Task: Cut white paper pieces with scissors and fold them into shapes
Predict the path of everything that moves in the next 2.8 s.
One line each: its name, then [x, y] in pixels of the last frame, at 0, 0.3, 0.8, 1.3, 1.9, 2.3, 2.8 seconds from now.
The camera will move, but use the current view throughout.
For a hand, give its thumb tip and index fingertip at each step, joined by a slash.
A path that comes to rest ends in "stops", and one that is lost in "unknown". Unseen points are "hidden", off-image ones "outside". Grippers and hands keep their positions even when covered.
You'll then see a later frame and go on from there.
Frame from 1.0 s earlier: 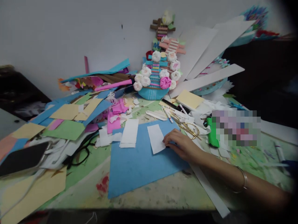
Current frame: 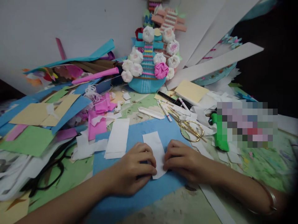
left hand: [151, 171]/[159, 177] [153, 171]/[158, 177] [153, 170]/[158, 176] [152, 166]/[155, 169] [152, 169]/[156, 174] [153, 172]/[156, 173] [153, 173]/[158, 179]
right hand: [171, 165]/[163, 172] [172, 166]/[162, 174] [170, 166]/[159, 179] [165, 167]/[159, 166] [165, 167]/[160, 165] [167, 168]/[162, 167] [167, 180]/[160, 178]

